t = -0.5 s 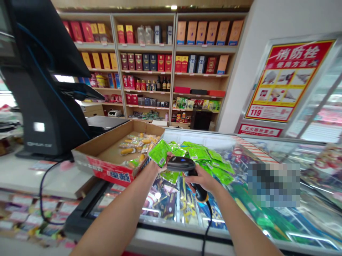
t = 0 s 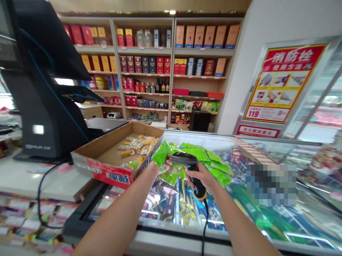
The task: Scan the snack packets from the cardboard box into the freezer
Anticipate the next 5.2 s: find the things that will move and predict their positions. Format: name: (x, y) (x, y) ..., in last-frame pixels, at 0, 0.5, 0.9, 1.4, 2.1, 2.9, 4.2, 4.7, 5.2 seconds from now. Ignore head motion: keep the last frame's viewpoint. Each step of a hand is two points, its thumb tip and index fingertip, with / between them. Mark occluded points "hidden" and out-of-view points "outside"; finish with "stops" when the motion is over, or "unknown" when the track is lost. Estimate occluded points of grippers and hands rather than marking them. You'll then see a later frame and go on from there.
black barcode scanner: (192, 171) (208, 157) (206, 158) (204, 160) (202, 159) (195, 168) (215, 155) (226, 156) (217, 156)
green snack packet: hidden (181, 151) (188, 153) (188, 153) (188, 153) hidden hidden hidden hidden
green snack packet: (131, 165) (131, 165) (131, 165) (131, 165) (130, 151) (169, 161) (180, 158) (196, 157) (187, 156)
right hand: (186, 172)/(185, 173) (204, 151)/(203, 153) (202, 153)/(201, 154) (199, 154)/(198, 155) (198, 155)/(197, 156) (189, 168)/(189, 169) (211, 149)/(212, 153) (226, 149)/(226, 154) (215, 149)/(216, 154)

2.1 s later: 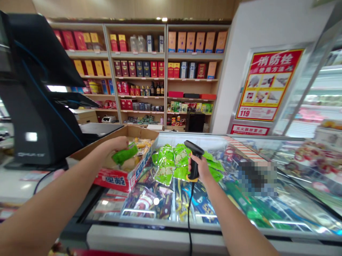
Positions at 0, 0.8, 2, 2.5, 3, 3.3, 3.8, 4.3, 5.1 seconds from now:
black barcode scanner: (194, 159) (188, 166) (206, 153) (217, 154) (208, 155) (199, 157) (195, 158) (194, 160) (187, 165)
green snack packet: (125, 154) (164, 162) (174, 159) (190, 157) (181, 156) hidden hidden hidden hidden
small clear snack packet: hidden hidden hidden hidden hidden hidden (129, 144) (168, 150) (166, 152)
left hand: (128, 150)/(127, 148) (163, 153)/(163, 156) (173, 150)/(170, 155) (187, 150)/(188, 149) (171, 146)/(169, 146) (132, 161)/(130, 158) (137, 147)/(134, 145) (174, 155)/(171, 147) (171, 157)/(171, 151)
right hand: (190, 155)/(190, 156) (182, 167)/(182, 168) (202, 149)/(203, 152) (216, 147)/(216, 152) (206, 148)/(208, 152) (194, 151)/(196, 155) (190, 154)/(192, 159) (187, 158)/(187, 159) (182, 165)/(182, 167)

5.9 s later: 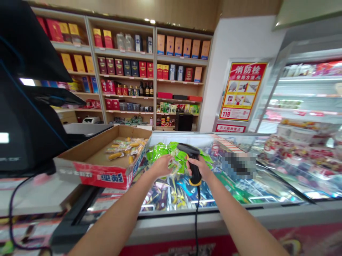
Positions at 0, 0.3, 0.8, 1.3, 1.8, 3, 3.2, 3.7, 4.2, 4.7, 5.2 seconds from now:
black barcode scanner: (192, 161) (198, 165) (199, 167) (198, 167) (199, 168) (198, 168) (197, 167) (198, 170) (195, 176) (192, 175) (192, 175)
red and white cardboard box: (106, 156) (106, 156) (92, 176) (101, 161) (97, 160) (106, 158) stops
clear-wrapped yellow snack: hidden hidden hidden hidden hidden hidden (143, 136) (167, 148) stops
left hand: (171, 168)/(175, 161) (156, 157)/(154, 151) (112, 204)/(112, 200) (116, 202)/(117, 201) (121, 189)/(122, 190) (130, 155)/(128, 154) (143, 142)/(139, 143) (167, 153)/(163, 153) (170, 157)/(167, 154) (169, 158)/(166, 158) (171, 157)/(167, 160)
right hand: (188, 158)/(186, 159) (194, 162)/(192, 162) (195, 163)/(194, 163) (195, 163)/(193, 164) (195, 163)/(193, 163) (194, 164)/(193, 164) (193, 164)/(191, 164) (195, 167)/(190, 166) (192, 174)/(187, 172) (188, 174)/(185, 174) (188, 174)/(185, 175)

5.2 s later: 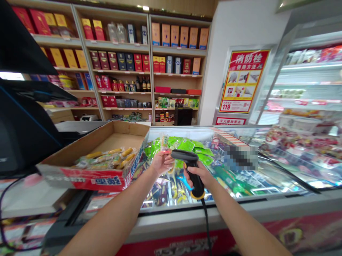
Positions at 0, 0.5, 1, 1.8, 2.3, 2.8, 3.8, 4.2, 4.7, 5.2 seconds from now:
black barcode scanner: (191, 169) (206, 163) (200, 168) (191, 147) (183, 158) (182, 160) (193, 147) (189, 151) stops
clear-wrapped yellow snack: (164, 143) (179, 157) (183, 170) stops
clear-wrapped yellow snack: hidden hidden hidden (147, 129) (153, 148) (154, 149) (177, 160) stops
left hand: (170, 152)/(165, 155) (177, 158)/(173, 163) (153, 147)/(151, 150) (144, 129)/(142, 130) (157, 141)/(155, 145) (156, 139)/(154, 145) (163, 148)/(165, 147) (130, 154)/(127, 151) unknown
right hand: (187, 168)/(184, 169) (202, 160)/(198, 159) (195, 163)/(192, 162) (188, 144)/(185, 144) (181, 157)/(177, 159) (178, 160)/(177, 162) (189, 144)/(186, 145) (185, 148)/(184, 149) stops

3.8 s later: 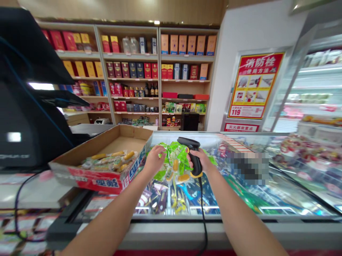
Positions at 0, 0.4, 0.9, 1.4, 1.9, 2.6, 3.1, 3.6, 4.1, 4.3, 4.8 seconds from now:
black barcode scanner: (193, 154) (189, 158) (187, 157) (188, 157) (183, 163) (183, 164) (191, 155) (189, 157) stops
clear-wrapped yellow snack: hidden hidden hidden hidden (155, 150) (155, 152) (161, 163) (169, 169) (167, 172) stops
clear-wrapped yellow snack: hidden hidden hidden hidden hidden hidden hidden hidden hidden (123, 157) (139, 140)
left hand: (163, 153)/(166, 152) (132, 157)/(129, 154) unknown
right hand: (189, 151)/(187, 151) (185, 154)/(184, 155) (183, 155)/(182, 156) (184, 155)/(182, 155) (178, 164)/(179, 166) (178, 165)/(179, 166) (187, 152)/(185, 153) (185, 153)/(183, 154) (184, 154)/(183, 155) stops

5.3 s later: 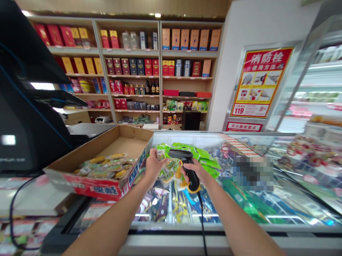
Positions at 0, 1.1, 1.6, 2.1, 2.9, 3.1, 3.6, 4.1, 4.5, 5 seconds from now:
black barcode scanner: (187, 166) (189, 164) (197, 156) (195, 157) (189, 166) (187, 168) (188, 169) (189, 165) (195, 158) (196, 158)
clear-wrapped yellow snack: (160, 154) (167, 159) (174, 163) (171, 169) (171, 169) (171, 169) hidden hidden hidden hidden
clear-wrapped yellow snack: hidden hidden hidden hidden (161, 151) (158, 153) (160, 155) (163, 155) (165, 154) (171, 164)
left hand: (166, 158)/(159, 155) (172, 162)/(165, 156) (173, 158)/(172, 151) (120, 158)/(120, 158) (163, 149)/(160, 151) (159, 150)/(157, 152) (162, 151)/(159, 153) unknown
right hand: (183, 164)/(180, 165) (185, 161)/(182, 161) (194, 153)/(191, 154) (192, 154)/(189, 155) (185, 165)/(183, 165) (183, 168)/(182, 168) (182, 170)/(183, 172) (184, 165)/(182, 165) (192, 155)/(189, 155) (193, 153)/(190, 154)

